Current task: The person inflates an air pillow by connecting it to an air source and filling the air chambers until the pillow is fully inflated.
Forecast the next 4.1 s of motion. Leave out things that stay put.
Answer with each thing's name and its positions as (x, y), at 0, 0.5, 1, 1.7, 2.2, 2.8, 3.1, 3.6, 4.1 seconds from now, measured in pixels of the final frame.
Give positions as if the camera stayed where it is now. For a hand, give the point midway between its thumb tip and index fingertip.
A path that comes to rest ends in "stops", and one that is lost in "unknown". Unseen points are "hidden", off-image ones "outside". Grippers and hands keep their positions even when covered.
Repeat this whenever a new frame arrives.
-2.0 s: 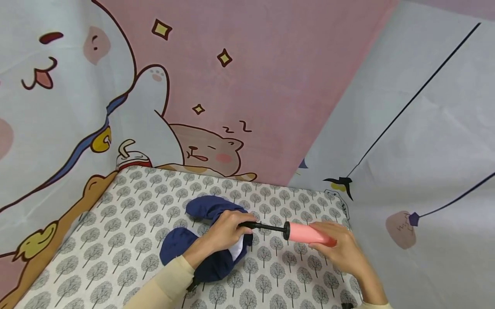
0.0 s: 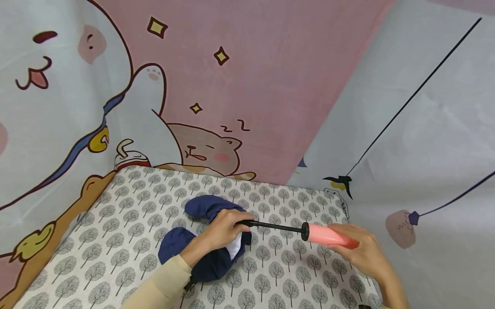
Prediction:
pink hand air pump: (318, 233) (290, 231) (282, 229) (314, 231) (283, 231) (288, 232) (301, 234) (304, 235) (279, 230)
right hand: (332, 240) (302, 236) (295, 234) (328, 236) (295, 235) (300, 235) (316, 238) (318, 239) (291, 234)

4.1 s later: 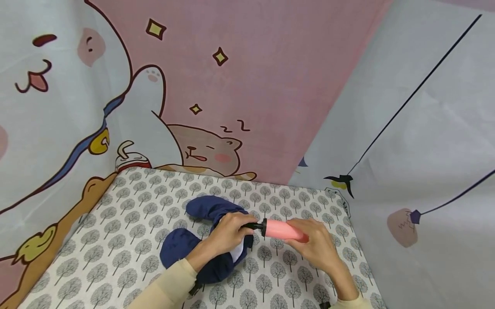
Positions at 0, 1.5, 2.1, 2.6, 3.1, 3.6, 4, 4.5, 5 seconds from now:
pink hand air pump: (280, 230) (284, 230) (291, 231) (316, 232) (296, 233) (281, 229) (293, 232) (319, 233) (300, 233)
right hand: (292, 234) (296, 233) (303, 236) (330, 237) (309, 237) (293, 234) (305, 236) (334, 237) (314, 236)

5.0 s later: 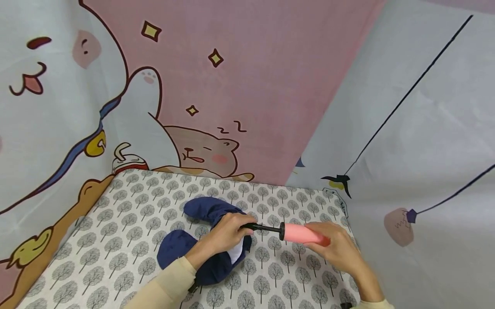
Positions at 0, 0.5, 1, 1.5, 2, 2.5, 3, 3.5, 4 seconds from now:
pink hand air pump: (297, 233) (278, 229) (300, 233) (299, 232) (279, 229) (303, 233) (296, 232) (280, 230) (311, 234)
right hand: (311, 237) (290, 233) (313, 237) (314, 235) (292, 233) (317, 236) (310, 236) (293, 234) (326, 237)

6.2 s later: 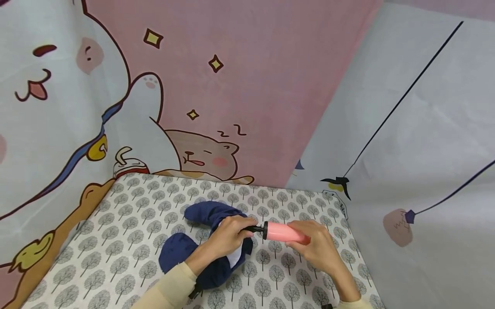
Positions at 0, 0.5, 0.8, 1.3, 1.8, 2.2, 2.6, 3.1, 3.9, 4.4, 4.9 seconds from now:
pink hand air pump: (281, 233) (298, 236) (317, 237) (288, 234) (286, 235) (308, 236) (314, 237) (286, 234) (306, 234) (297, 234) (281, 232)
right hand: (294, 236) (311, 240) (331, 242) (299, 238) (299, 238) (322, 239) (329, 241) (298, 238) (321, 238) (312, 239) (294, 236)

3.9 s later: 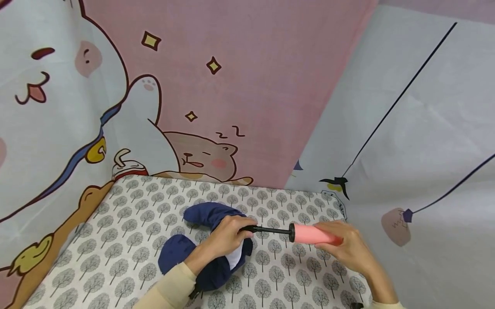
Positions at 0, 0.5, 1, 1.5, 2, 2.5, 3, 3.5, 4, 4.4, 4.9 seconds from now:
pink hand air pump: (306, 234) (296, 235) (281, 233) (307, 234) (291, 233) (287, 233) (318, 235) (284, 232) (299, 236) (313, 236) (279, 232)
right hand: (321, 238) (311, 239) (294, 236) (322, 238) (305, 236) (300, 236) (333, 238) (297, 236) (314, 238) (325, 240) (292, 237)

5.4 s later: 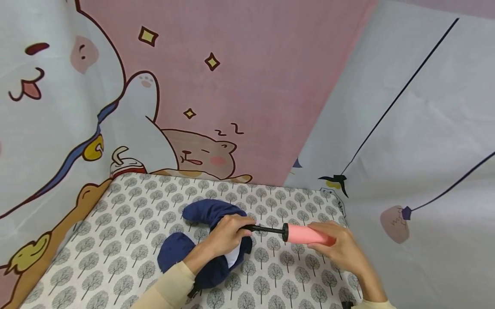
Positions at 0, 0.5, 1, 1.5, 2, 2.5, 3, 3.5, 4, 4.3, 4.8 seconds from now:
pink hand air pump: (300, 234) (294, 233) (280, 231) (310, 233) (292, 234) (283, 233) (313, 232) (287, 232) (289, 233) (309, 235) (300, 235)
right hand: (314, 238) (308, 236) (293, 235) (324, 237) (305, 238) (295, 237) (327, 236) (300, 235) (303, 237) (324, 238) (316, 238)

